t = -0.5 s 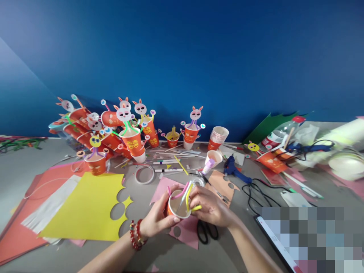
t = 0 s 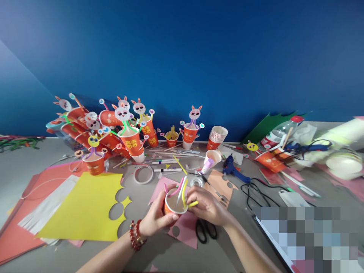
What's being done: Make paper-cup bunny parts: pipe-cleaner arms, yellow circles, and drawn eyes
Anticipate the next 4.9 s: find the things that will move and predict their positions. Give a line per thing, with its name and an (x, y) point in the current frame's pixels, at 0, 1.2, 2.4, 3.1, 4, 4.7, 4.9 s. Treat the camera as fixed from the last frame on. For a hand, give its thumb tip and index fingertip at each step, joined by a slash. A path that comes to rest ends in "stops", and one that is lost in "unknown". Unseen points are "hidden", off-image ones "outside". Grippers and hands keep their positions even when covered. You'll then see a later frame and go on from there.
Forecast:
red paper cup with colored straws: (175, 205) (172, 213) (177, 201) (182, 206) (185, 213) (186, 208) (185, 205)
left hand: (177, 217)/(175, 186) (169, 205)/(174, 188) (179, 212)/(179, 209) (175, 224)/(183, 221) (179, 228)/(186, 224) (181, 220)/(187, 219) (179, 213)/(185, 216)
right hand: (189, 209)/(188, 207) (192, 210)/(188, 203) (183, 210)/(184, 213) (202, 207)/(197, 210) (190, 196)/(192, 200) (189, 195)/(192, 197) (187, 193)/(189, 194)

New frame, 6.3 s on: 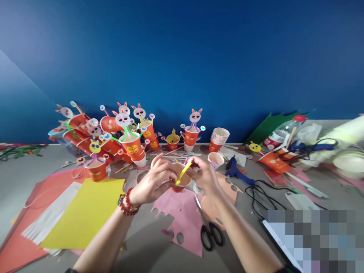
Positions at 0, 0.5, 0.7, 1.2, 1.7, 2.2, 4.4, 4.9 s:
red paper cup with colored straws: (179, 177) (184, 174) (185, 175) (182, 183) (174, 176) (159, 203) hidden hidden
yellow paper sheet with circle cutouts: (88, 215) (88, 215) (88, 215) (88, 215) (88, 215) (88, 215) (86, 213) (133, 223)
left hand: (173, 179)/(175, 182) (178, 183)/(181, 184) (179, 186)/(182, 186) (183, 196)/(181, 180) (174, 185)/(170, 166) (150, 192)/(153, 180) unknown
right hand: (186, 166)/(185, 167) (186, 164)/(188, 165) (187, 164)/(188, 166) (183, 172)/(184, 170) (190, 165)/(191, 165) (187, 188)/(187, 193) (111, 187)/(110, 180) (127, 177)/(122, 179)

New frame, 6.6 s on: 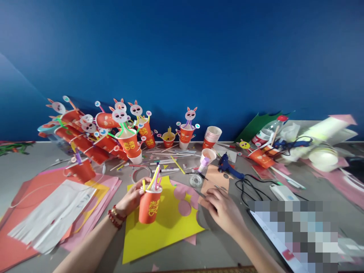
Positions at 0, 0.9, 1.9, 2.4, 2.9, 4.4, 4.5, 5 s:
red paper cup with colored straws: (150, 203) (150, 208) (167, 200) (176, 204) stops
left hand: (144, 191)/(153, 183) (146, 196)/(154, 186) (166, 213)/(164, 182) (175, 217)/(172, 188) (176, 220)/(173, 187) (176, 222)/(172, 190) (177, 223)/(172, 190) (178, 231)/(172, 189)
right hand: (210, 201)/(203, 202) (179, 201)/(173, 194) (175, 211)/(172, 191) (180, 196)/(179, 191) (179, 196)/(180, 196) stops

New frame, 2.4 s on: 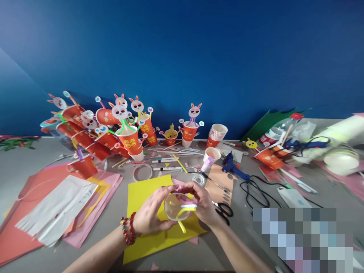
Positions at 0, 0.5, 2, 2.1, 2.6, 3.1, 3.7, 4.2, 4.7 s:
red paper cup with colored straws: (176, 206) (176, 210) (176, 208) (176, 209) (177, 209) (177, 210) (177, 216) stops
left hand: (175, 219)/(173, 189) (176, 222)/(174, 189) (177, 224)/(173, 191) (177, 225)/(173, 191) (178, 234)/(173, 191) (179, 229)/(174, 191) (176, 236)/(173, 198) (175, 236)/(173, 199) (177, 235)/(175, 202)
right hand: (181, 197)/(180, 192) (180, 197)/(181, 198) (182, 197)/(182, 195) (182, 197)/(182, 196) (181, 197)/(182, 197) (182, 197)/(181, 197) (184, 202)/(182, 200) (183, 203)/(182, 201) (182, 204)/(182, 205)

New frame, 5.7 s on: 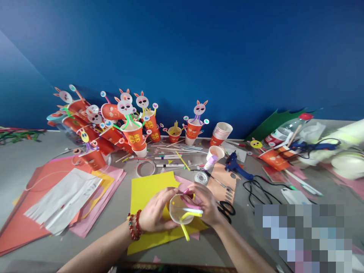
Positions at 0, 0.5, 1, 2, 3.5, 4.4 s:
red paper cup with colored straws: (181, 209) (180, 208) (177, 201) (172, 196) (172, 194) (148, 164)
left hand: (181, 226)/(178, 191) (180, 225)/(177, 190) (180, 217)/(172, 182) (175, 209)/(169, 182) (175, 207)/(169, 178) (153, 165)/(150, 146)
right hand: (184, 195)/(185, 198) (184, 196)/(185, 197) (186, 194)/(184, 188) (189, 212)/(182, 210) (193, 189)/(189, 186) (186, 189)/(183, 191)

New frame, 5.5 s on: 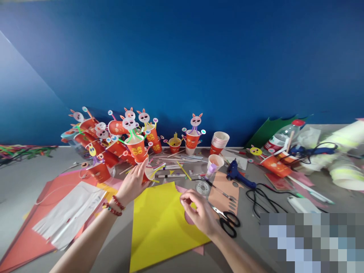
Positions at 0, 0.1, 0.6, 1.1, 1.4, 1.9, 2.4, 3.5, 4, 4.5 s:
red paper cup with colored straws: (147, 174) (147, 174) (146, 176) (144, 176) (143, 177) (140, 178) stops
yellow paper sheet with circle cutouts: (163, 223) (163, 223) (163, 223) (163, 223) (163, 223) (165, 227) (165, 229) hidden (159, 213) (164, 218)
white paper cup: (215, 164) (215, 164) (215, 164) (215, 164) (215, 164) (215, 164) (217, 164) (190, 227) (182, 247) (211, 216)
left hand: (151, 178)/(148, 159) (150, 177)/(148, 158) (149, 177)/(150, 160) (146, 181)/(146, 162) (146, 181)/(144, 163) (171, 223)/(176, 203) (180, 247)/(185, 213) unknown
right hand: (184, 200)/(182, 203) (184, 201)/(182, 203) (183, 201)/(182, 204) (185, 200)/(183, 202) (201, 191)/(198, 191) (232, 191)/(230, 190) (223, 168)/(220, 169) (200, 242)/(198, 248) (196, 263)/(196, 270) (222, 229)/(220, 234)

